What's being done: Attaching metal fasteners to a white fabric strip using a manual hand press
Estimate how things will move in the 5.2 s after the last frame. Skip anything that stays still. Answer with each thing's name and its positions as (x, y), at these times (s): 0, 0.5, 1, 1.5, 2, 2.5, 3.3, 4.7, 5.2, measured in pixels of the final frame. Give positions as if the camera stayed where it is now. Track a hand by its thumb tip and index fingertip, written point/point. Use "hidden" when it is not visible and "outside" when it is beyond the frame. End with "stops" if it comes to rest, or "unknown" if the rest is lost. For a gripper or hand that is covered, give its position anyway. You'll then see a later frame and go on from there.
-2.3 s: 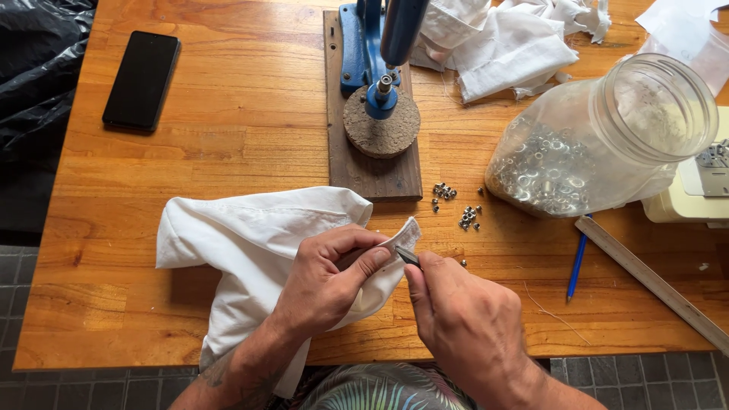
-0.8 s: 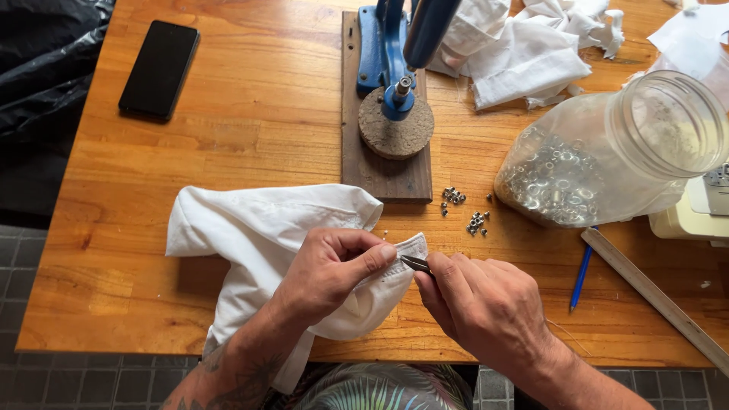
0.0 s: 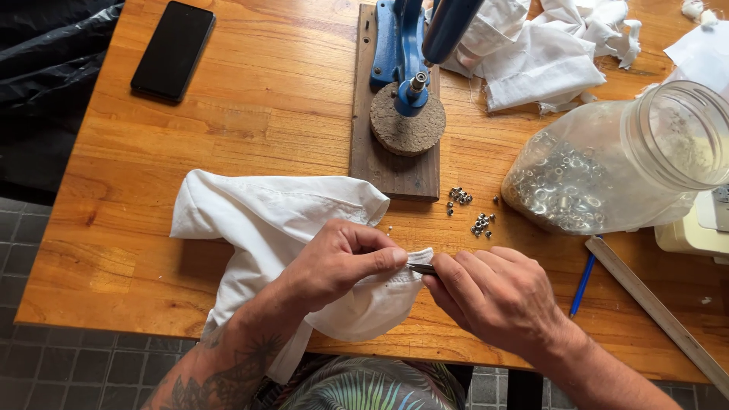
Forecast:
blue thread snips: (425, 269) (429, 274) (432, 252) (425, 253) (420, 248) (419, 249) (419, 244) stops
left hand: (405, 256)/(401, 271) (411, 266)/(405, 281) (403, 236)/(410, 240) (400, 240)/(408, 244) (398, 236)/(405, 240) (397, 234)/(405, 235) (394, 232)/(404, 236) stops
right hand: (425, 277)/(442, 268) (435, 283)/(452, 272) (434, 268)/(441, 257) (425, 271)/(432, 261) (422, 265)/(429, 263) (420, 266)/(422, 263) (413, 259)/(424, 252) (418, 258)/(429, 256) (422, 259)/(428, 248)

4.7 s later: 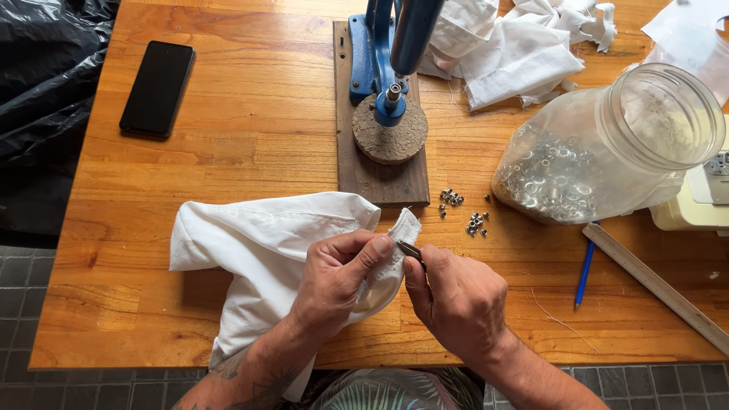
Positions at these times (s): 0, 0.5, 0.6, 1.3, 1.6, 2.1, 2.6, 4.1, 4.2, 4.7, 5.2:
white fabric garment: (273, 252) (272, 252) (273, 251) (273, 251) (272, 253) (274, 255) (273, 255) (279, 266) (279, 264) (282, 270) (282, 275)
blue thread snips: (412, 252) (414, 253) (419, 254) (415, 254) (419, 261) (422, 266) (429, 262) (429, 374) (430, 374) (446, 317) (441, 318)
left hand: (387, 242)/(397, 250) (386, 243)/(397, 249) (384, 241)/(394, 250) (391, 247)/(399, 255) (396, 248)/(400, 257) (398, 256)/(400, 261) (399, 258)/(405, 262) (389, 313)/(401, 318) (405, 313)/(406, 314) (406, 307)/(400, 316) (414, 321)/(408, 325)
right hand: (410, 266)/(421, 262) (414, 266)/(420, 255) (419, 266)/(425, 254) (416, 263)/(430, 259) (424, 265)/(431, 258) (428, 269)/(433, 256) (436, 267)/(432, 257) (433, 327)/(425, 327) (437, 326)/(426, 326) (447, 337)/(447, 304) (442, 337)/(458, 322)

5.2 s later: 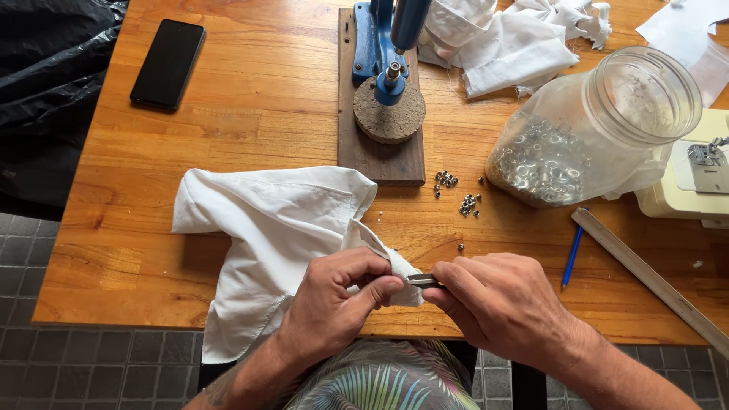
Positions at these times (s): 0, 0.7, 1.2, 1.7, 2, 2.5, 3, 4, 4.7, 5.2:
blue thread snips: (427, 280) (424, 285) (429, 285) (428, 280) (429, 279) (432, 275) (431, 278) (478, 236) (427, 248) (427, 248)
left hand: (401, 281)/(396, 286) (402, 282)/(397, 294) (404, 279)/(398, 287) (400, 276)/(395, 286) (403, 278)/(398, 285) (403, 275)/(400, 282) (405, 282)/(401, 290) (399, 278)/(396, 287) (362, 264)/(362, 265) (376, 257)/(378, 264)
right hand: (428, 297)/(443, 285) (426, 296)/(448, 304) (427, 296)/(438, 290) (423, 292)/(436, 284) (423, 292)/(435, 288) (426, 288)/(435, 280) (427, 293)/(439, 286) (472, 246)/(467, 233) (497, 242)/(491, 237) (458, 239)/(460, 241)

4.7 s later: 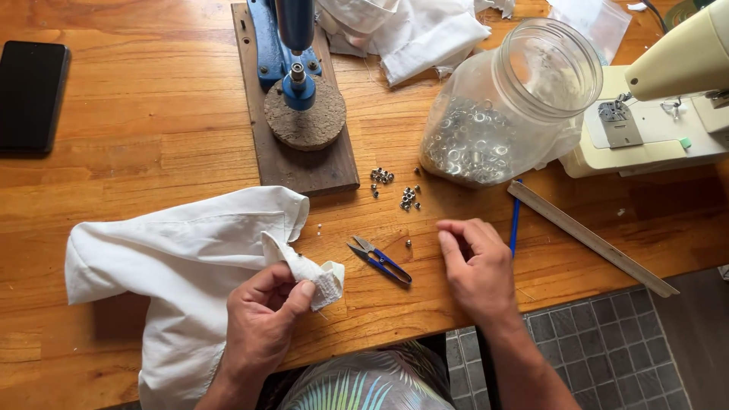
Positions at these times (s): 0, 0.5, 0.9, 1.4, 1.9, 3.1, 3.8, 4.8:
white fabric garment: (194, 273) (200, 274) (182, 281) (197, 285) (199, 283) (197, 291) (191, 300) (204, 300)
small metal fastener: (408, 243) (397, 251) (387, 260) (371, 273) (356, 284) hidden (381, 339) hidden
left hand: (311, 285)/(311, 285) (322, 278)/(325, 284) (320, 295)/(311, 307) (335, 285)/(317, 260) (343, 282)/(343, 264) (345, 304)/(352, 298) (354, 357)/(372, 340) (304, 179)/(296, 167)
right hand: (443, 234)/(437, 229) (404, 239)/(407, 241) (342, 327)/(339, 318) (376, 279)/(375, 273) (361, 289)/(360, 280) (353, 300)/(358, 294) (381, 339)/(394, 334) (325, 183)/(328, 167)

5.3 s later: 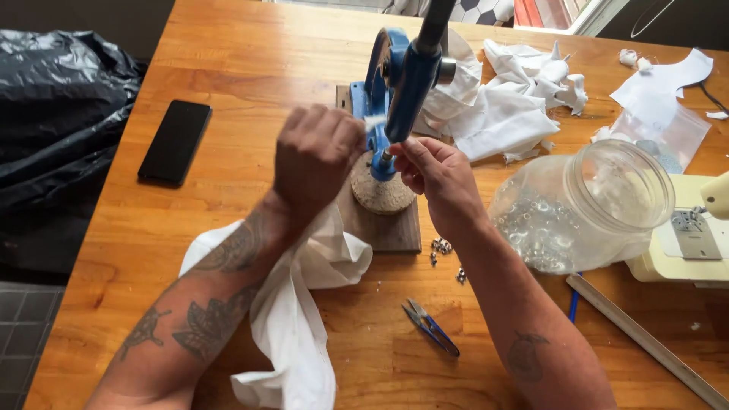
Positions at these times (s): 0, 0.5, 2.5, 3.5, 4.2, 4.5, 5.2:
white fabric garment: (293, 285) (302, 281) (297, 300) (310, 290) (311, 304) stops
hand press lever with blue grip: (439, 16) (439, 16) hidden (648, 83) (624, 217) (633, 221) (701, 42)
left hand: (361, 124)/(353, 136) (379, 154)/(388, 152) (380, 161)/(385, 164) (391, 167)/(388, 173) stops

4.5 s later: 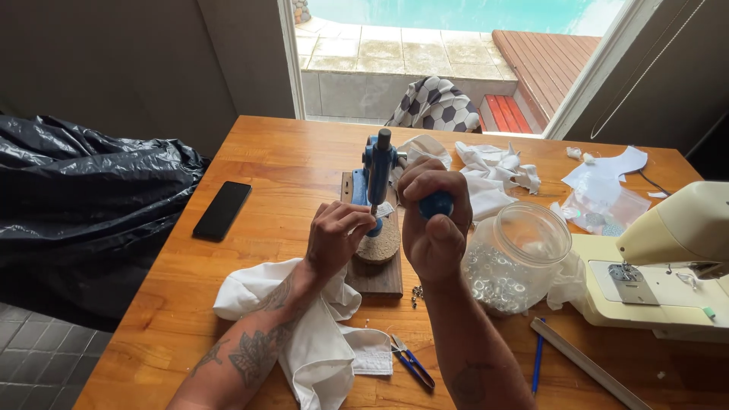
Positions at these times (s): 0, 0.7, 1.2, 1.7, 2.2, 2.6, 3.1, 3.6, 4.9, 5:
white fabric garment: (312, 325) (313, 328) (307, 330) (307, 328) (311, 319) (311, 314) (312, 313) (316, 315) (314, 303) (316, 299)
hand press lever with blue grip: (427, 198) (418, 131) (409, 68) (400, 94) stops
left hand: (373, 221)/(371, 225) (374, 223)/(371, 226) (374, 224)/(370, 228) (366, 221)/(366, 222) (360, 212)/(363, 216) (367, 216)/(368, 221) stops
right hand: (438, 218)/(412, 195) (450, 89)/(414, 81) (409, 59)/(403, 28) (409, 127)/(410, 117) (383, 200)/(387, 204) (391, 209)/(398, 211) (389, 216)/(398, 218) (385, 217)/(393, 222) (429, 111)/(437, 110) (417, 74)/(423, 78)

